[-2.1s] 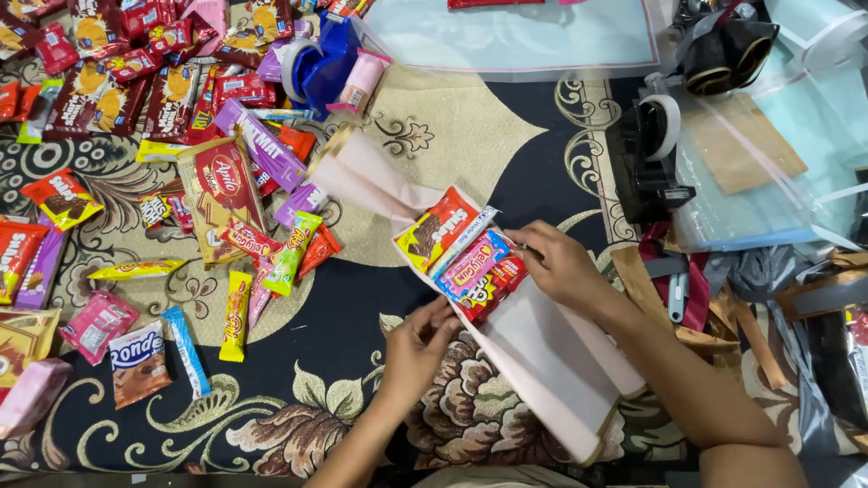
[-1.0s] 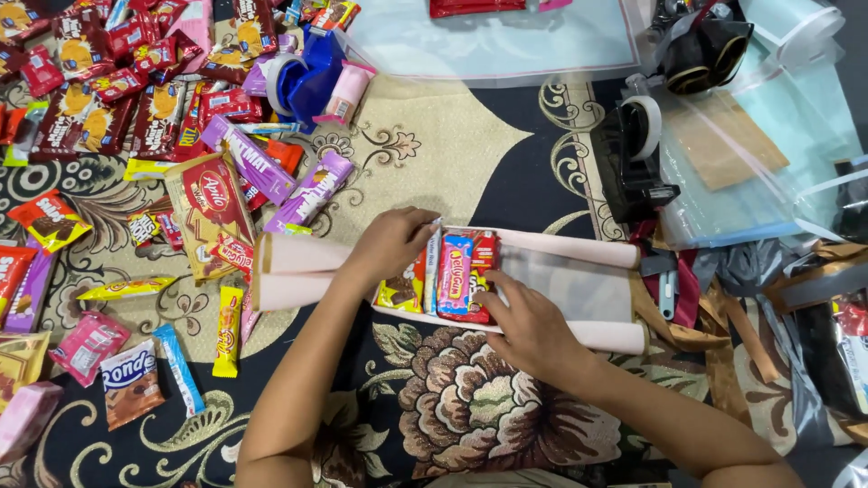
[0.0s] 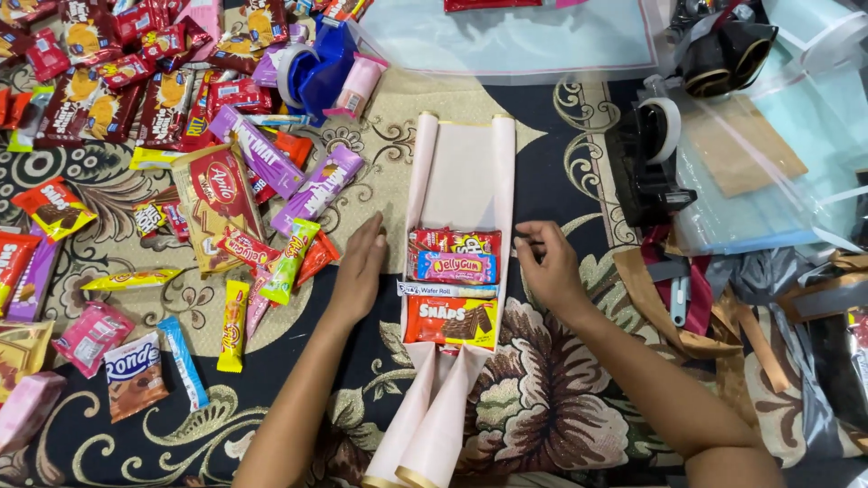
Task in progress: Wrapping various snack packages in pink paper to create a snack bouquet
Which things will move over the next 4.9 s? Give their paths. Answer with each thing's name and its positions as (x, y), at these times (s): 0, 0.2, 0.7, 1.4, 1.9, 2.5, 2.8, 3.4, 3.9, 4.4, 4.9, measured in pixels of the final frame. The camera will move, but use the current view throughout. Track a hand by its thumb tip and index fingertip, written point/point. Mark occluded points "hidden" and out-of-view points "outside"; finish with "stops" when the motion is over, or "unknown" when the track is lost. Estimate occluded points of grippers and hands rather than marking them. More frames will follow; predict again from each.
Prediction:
snack bouquet in pink wrapping paper: (453, 281) (455, 280) (471, 272) stops
left hand: (379, 240)/(380, 216) (406, 237)/(400, 208) (413, 232)/(418, 198) (395, 238)/(407, 202) (395, 236)/(402, 202) (400, 240)/(405, 207) (425, 242)/(407, 205) (426, 289)/(423, 278) (423, 288)/(423, 296) (431, 301)/(430, 297) (434, 295)/(428, 287)
right hand: (523, 243)/(522, 232) (510, 251)/(508, 228) (500, 250)/(509, 205) (494, 238)/(501, 202) (432, 275)/(428, 242) (432, 272)/(430, 234) (428, 286)/(428, 232) (428, 300)/(426, 279) (430, 293)/(429, 288) (434, 292)/(437, 289) (445, 280)/(439, 278)

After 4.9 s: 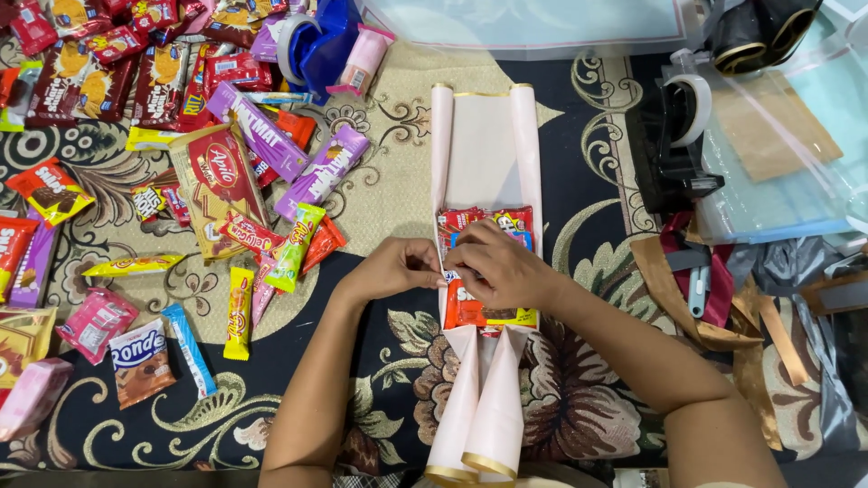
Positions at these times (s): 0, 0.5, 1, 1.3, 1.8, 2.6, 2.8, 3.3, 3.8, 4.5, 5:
strip of clear tape: hidden hidden hidden hidden (714, 161) (702, 198) (698, 197) (664, 229) (439, 256) (440, 260) hidden
left hand: (445, 284)/(439, 275) (445, 267)/(447, 259) (443, 265)/(445, 259) stops
right hand: (457, 269)/(451, 268) (472, 259)/(467, 256) (547, 270)/(537, 254) (754, 181)/(748, 185) (729, 172)/(724, 168) (705, 203)/(706, 210) (698, 202)/(698, 210) (669, 228)/(664, 227) (451, 277)/(447, 275) (460, 276)/(451, 277) (508, 281)/(485, 282)

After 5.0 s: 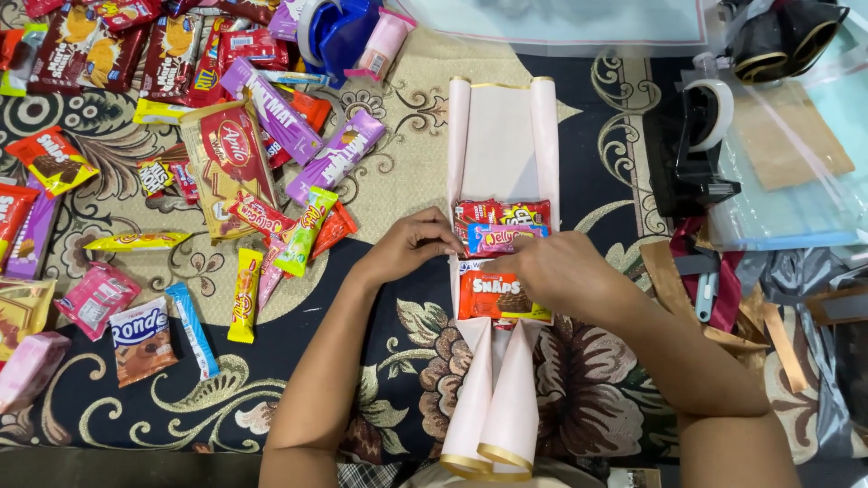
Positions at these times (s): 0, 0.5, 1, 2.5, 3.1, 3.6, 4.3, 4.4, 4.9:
left hand: (456, 249)/(461, 248) (457, 267)/(464, 240) (457, 188)/(441, 158) (468, 216)/(457, 162) (464, 222)/(478, 171) (467, 224)/(473, 176) (462, 209)/(481, 202) (460, 209)/(480, 202) (477, 211)/(489, 200)
right hand: (523, 274)/(499, 274) (539, 220)/(521, 215) (540, 211)/(560, 169) (496, 225)/(480, 211) (498, 223)/(487, 192) (500, 223)/(496, 204) (500, 219)/(505, 193) (501, 220)/(511, 194) (500, 221)/(508, 205)

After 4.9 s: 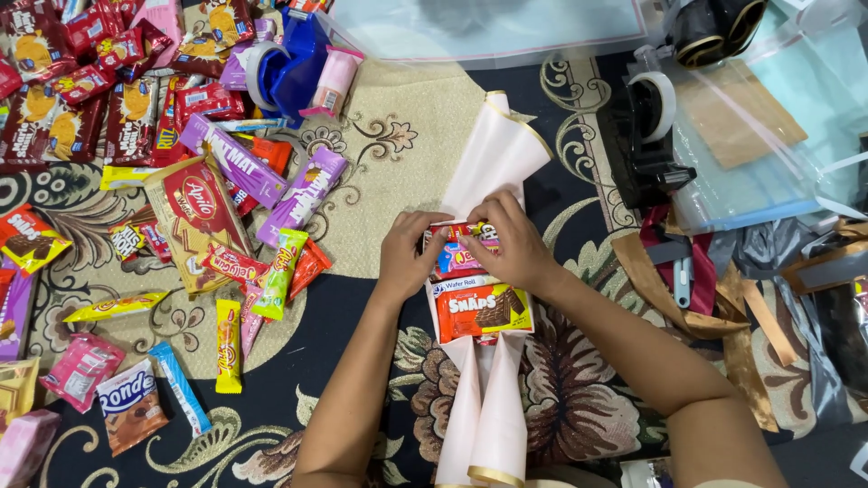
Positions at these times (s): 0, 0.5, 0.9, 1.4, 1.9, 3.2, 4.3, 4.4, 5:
strip of clear tape: hidden hidden (677, 147) (686, 172) (641, 206) (439, 214) hidden hidden hidden
left hand: (442, 232)/(452, 219) (443, 228)/(450, 219) (443, 228)/(450, 217) (431, 222)/(438, 210) (430, 221)/(431, 208) (429, 229)/(428, 205) (432, 222)/(444, 210) (451, 228)/(463, 215) (492, 232)/(498, 213)
right hand: (465, 238)/(471, 222) (685, 133)/(686, 137) (685, 152)/(677, 158) (693, 179)/(690, 191) (640, 210)/(639, 212) (447, 216)/(444, 217) (514, 208)/(524, 199) (512, 206)/(517, 196) (516, 210)/(501, 195)

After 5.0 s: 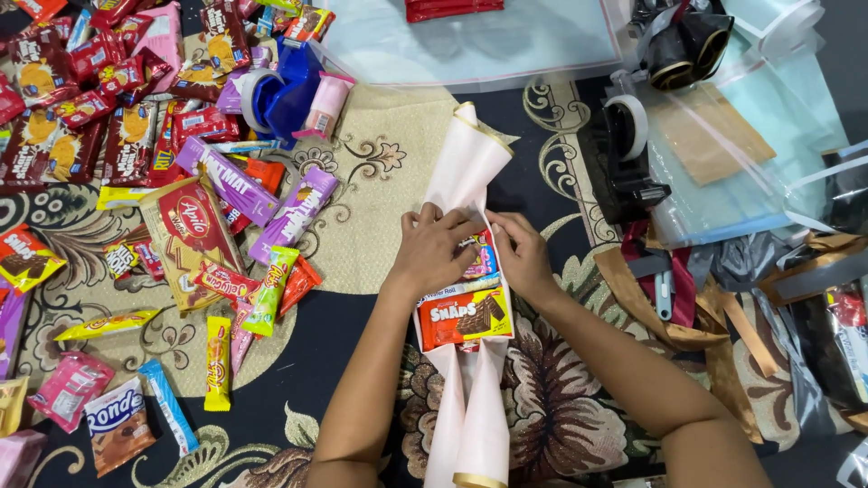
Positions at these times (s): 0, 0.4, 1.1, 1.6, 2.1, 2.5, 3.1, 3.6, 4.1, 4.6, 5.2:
left hand: (475, 249)/(482, 231) (460, 235)/(461, 212) (379, 210)/(398, 198) (470, 241)/(476, 227) (473, 245)/(477, 231) (473, 247)/(489, 217) (472, 244)/(470, 218) (473, 244)/(473, 219) (471, 243)/(468, 214) (465, 238)/(463, 211) (464, 237)/(462, 210)
right hand: (499, 228)/(485, 213) (491, 240)/(476, 219) (487, 234)/(472, 224) (504, 220)/(485, 212) (491, 231)/(471, 217) (484, 233)/(471, 224) (493, 229)/(472, 220) (488, 230)/(485, 221) (499, 229)/(496, 215) (504, 237)/(503, 224) (497, 225)/(495, 215)

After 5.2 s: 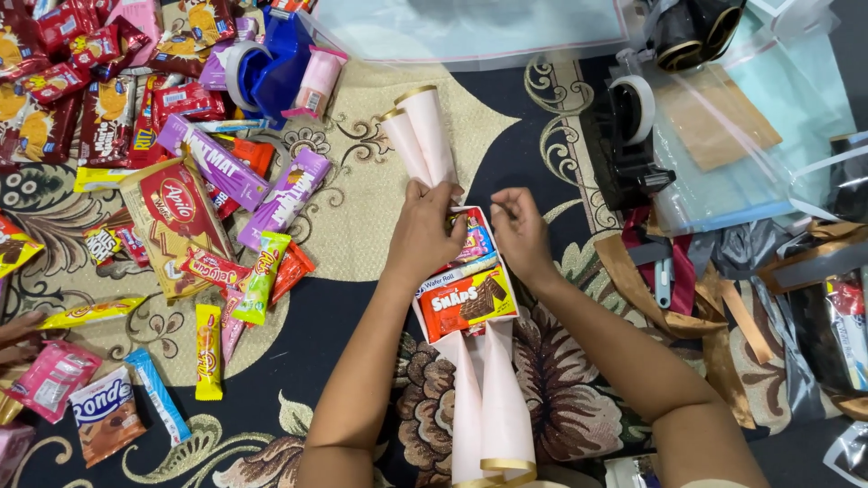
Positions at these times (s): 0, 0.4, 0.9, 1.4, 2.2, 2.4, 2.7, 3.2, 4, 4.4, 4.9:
left hand: (463, 223)/(461, 195) (443, 217)/(458, 188) (429, 207)/(450, 191) (408, 196)/(446, 189) (443, 205)/(449, 207) (443, 209)/(446, 210) (442, 219)/(446, 209) (449, 221)/(442, 218) (453, 225)/(444, 220) (452, 224)/(444, 221) (453, 218)/(447, 215)
right hand: (496, 211)/(495, 201) (472, 218)/(466, 207) (473, 219)/(461, 210) (482, 206)/(455, 199) (480, 217)/(466, 196) (477, 215)/(460, 204) (466, 222)/(460, 215) (474, 223)/(466, 213) (485, 205)/(477, 198) (556, 161)/(546, 159) (674, 154)/(673, 152)

